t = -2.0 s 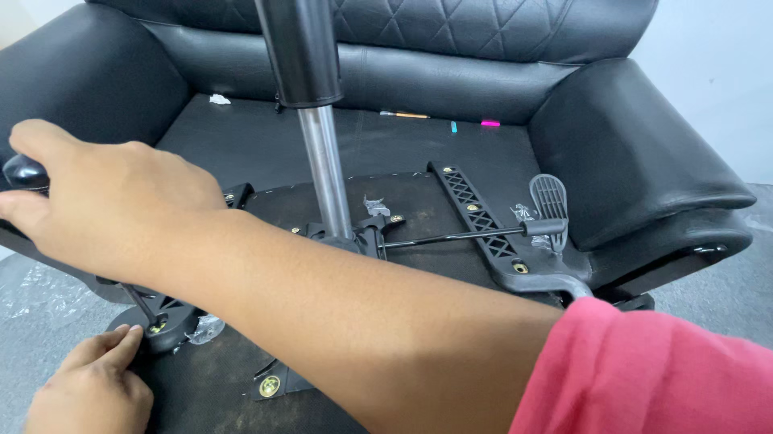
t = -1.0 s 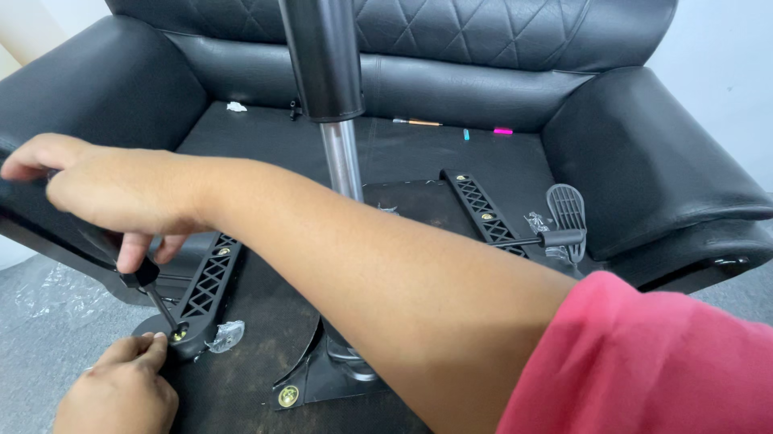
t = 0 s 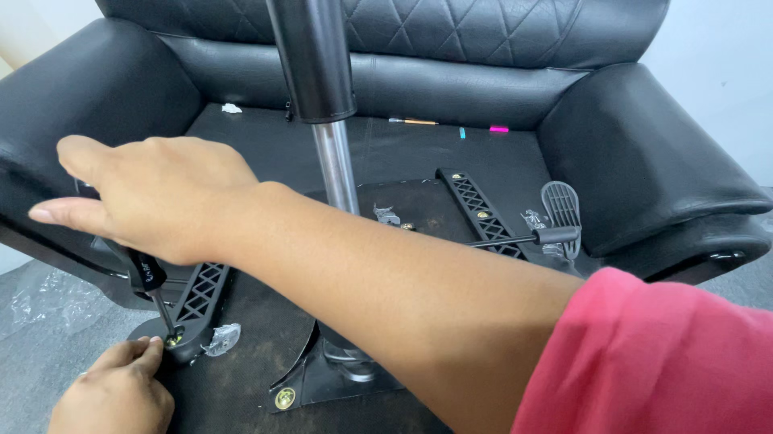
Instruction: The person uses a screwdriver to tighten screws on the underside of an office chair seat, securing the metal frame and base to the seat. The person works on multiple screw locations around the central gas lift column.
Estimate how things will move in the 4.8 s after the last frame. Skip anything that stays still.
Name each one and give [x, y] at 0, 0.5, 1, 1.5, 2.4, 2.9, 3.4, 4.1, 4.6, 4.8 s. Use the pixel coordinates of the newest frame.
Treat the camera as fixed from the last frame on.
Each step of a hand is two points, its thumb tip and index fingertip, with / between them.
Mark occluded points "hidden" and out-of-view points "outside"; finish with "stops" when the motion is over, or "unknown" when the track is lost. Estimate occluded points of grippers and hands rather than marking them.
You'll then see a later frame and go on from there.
black-handled screwdriver: [133, 256] [129, 258] [130, 259] [129, 258] [152, 257] [144, 250] [137, 265] [110, 262] [98, 254] [103, 253]
left hand: [138, 376]/[153, 344] [147, 335]/[148, 333] [150, 343]/[118, 331] [163, 343]/[142, 332] [161, 344]/[146, 339] [162, 339]/[153, 338] [163, 340]/[151, 340] [168, 343]/[144, 355] [170, 341]/[167, 344] [169, 337]/[143, 355]
right hand: [57, 212]/[97, 175] [93, 216]/[49, 192] [97, 222]/[48, 186] [56, 210]/[57, 190] [96, 172]/[116, 157] [98, 211]/[91, 197] [53, 214]/[96, 179] outside/[33, 207] outside/[3, 187] outside

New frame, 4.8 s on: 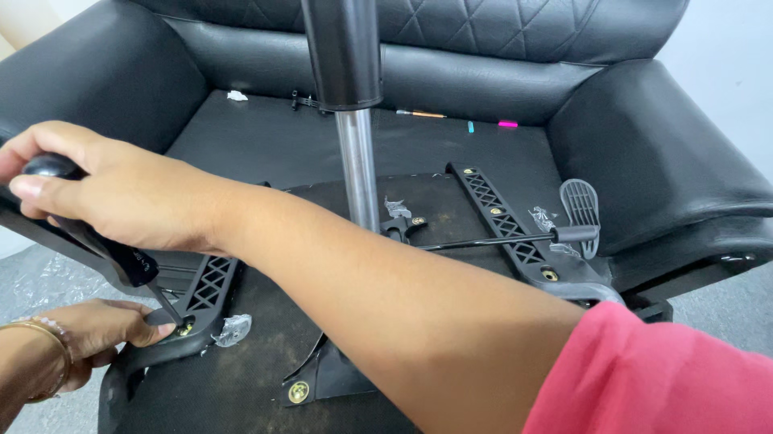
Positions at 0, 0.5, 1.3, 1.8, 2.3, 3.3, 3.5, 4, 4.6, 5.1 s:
black-handled screwdriver: [109, 245] [130, 250] [105, 264] [103, 256] [129, 254] hidden hidden [112, 258] [149, 264] [153, 312]
left hand: [171, 331]/[145, 349] [165, 331]/[135, 352] [163, 335]/[147, 346] [165, 336]/[144, 337] [169, 330]/[148, 330] [181, 331]/[174, 319] [184, 331]/[177, 320] [168, 333]/[156, 326] [175, 336]/[167, 329] [173, 330]/[169, 326]
right hand: outside [30, 192]/[79, 164] [2, 218]/outside outside/[10, 151] [37, 238]/[42, 205] [29, 223]/outside [24, 228]/[20, 186] [4, 226]/[68, 192] [26, 92]/[65, 176] outside

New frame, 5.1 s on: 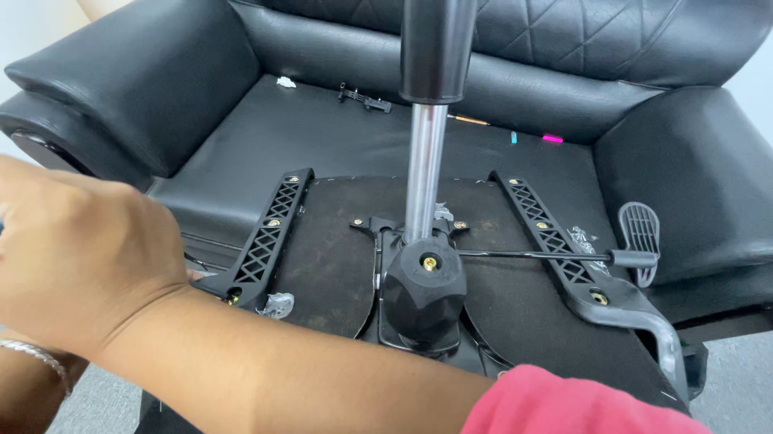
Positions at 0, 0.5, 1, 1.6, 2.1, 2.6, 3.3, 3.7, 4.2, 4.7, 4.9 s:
black-handled screwdriver: [199, 287] [298, 199] [437, 320] [612, 382] [616, 347] [714, 321] [707, 230] [710, 201] [694, 195] [673, 180] [661, 180]
small metal screw: [230, 300] [210, 319] stops
small metal screw: hidden hidden hidden [308, 303] [431, 325] [542, 298] [563, 266] [566, 265] [576, 278] stops
left hand: [196, 307]/[191, 302] [200, 306]/[178, 288] [231, 308]/[197, 265] [315, 310]/[301, 280] [444, 340]/[384, 250] [558, 316]/[548, 283] [573, 278]/[576, 262] [570, 273]/[575, 250] [574, 271]/[584, 264] [561, 295]/[567, 270] [563, 319]/[566, 277]
right hand: outside/[2, 263] outside/[232, 101] [378, 92]/[362, 252] [627, 191]/[576, 291] [542, 353]/[526, 308] [648, 225]/[642, 226] [690, 130]/[690, 143] [712, 112]/[713, 126] [714, 106]/[715, 122] [710, 90]/[711, 109] [693, 80]/[689, 102]

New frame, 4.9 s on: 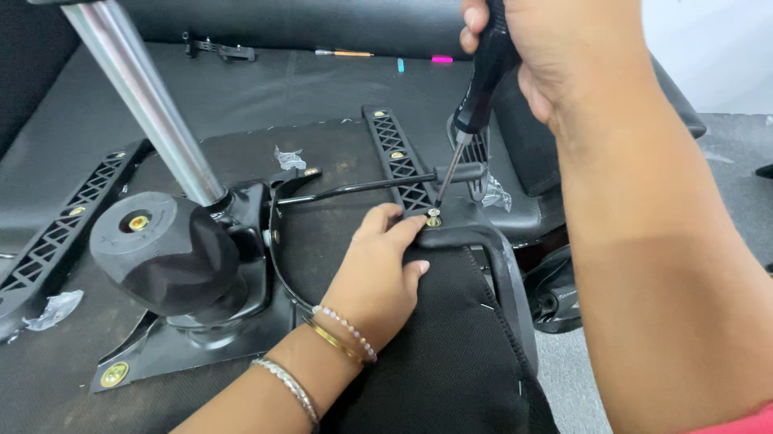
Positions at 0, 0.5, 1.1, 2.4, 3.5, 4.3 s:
black-handled screwdriver: [482, 87] [464, 87] [456, 91] [441, 100] [446, 95] [449, 100]
small metal screw: [434, 216] [430, 220] [424, 226] stops
left hand: [423, 264]/[423, 217] [447, 376]/[409, 282] [435, 383]/[400, 294] [435, 390]/[399, 300] [427, 382]/[399, 302] [425, 383]/[399, 298]
right hand: outside outside outside outside [435, 18]/outside [434, 30]/outside

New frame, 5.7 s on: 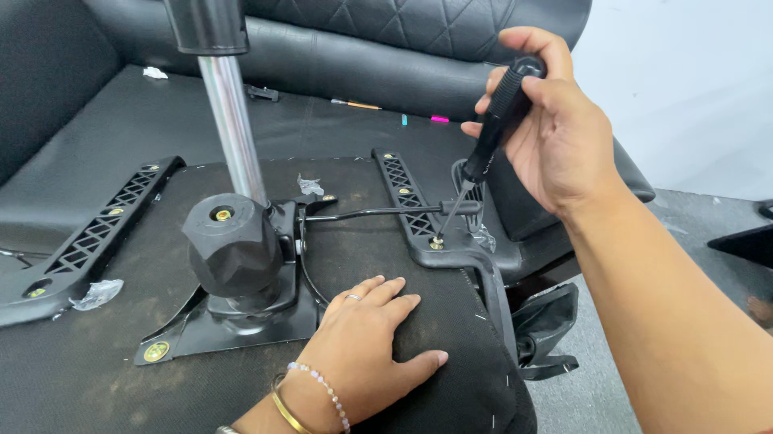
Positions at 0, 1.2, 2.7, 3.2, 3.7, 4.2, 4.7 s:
black-handled screwdriver: [488, 145] [487, 146] [472, 143] [478, 146] stops
right hand: [524, 79]/[511, 41] [486, 75]/[498, 56] [500, 68]/[473, 37] [482, 65]/[482, 63] [462, 87]/[493, 70] [508, 59]/[481, 44] [472, 79]/[497, 68]

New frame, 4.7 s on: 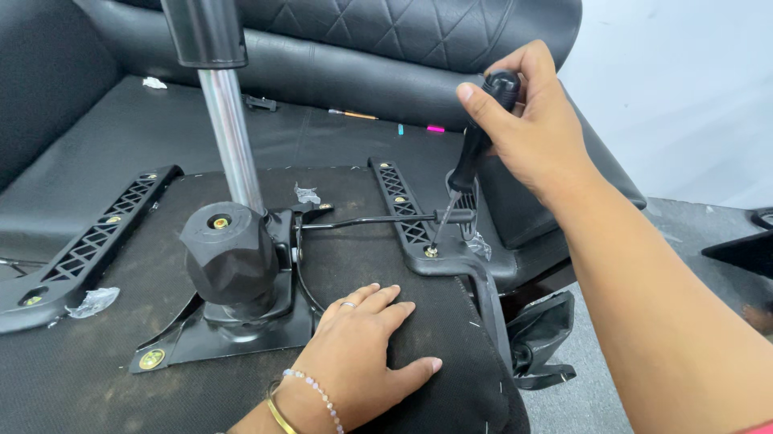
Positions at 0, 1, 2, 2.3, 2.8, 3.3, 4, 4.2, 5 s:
right hand: [464, 91]/[488, 81] [460, 93]/[480, 76] [473, 84]/[515, 77] [470, 82]/[475, 75] [468, 76]/[456, 72] [486, 81]/[464, 52] [481, 62]/[456, 67] [493, 68]/[456, 61] [478, 77]/[464, 54]

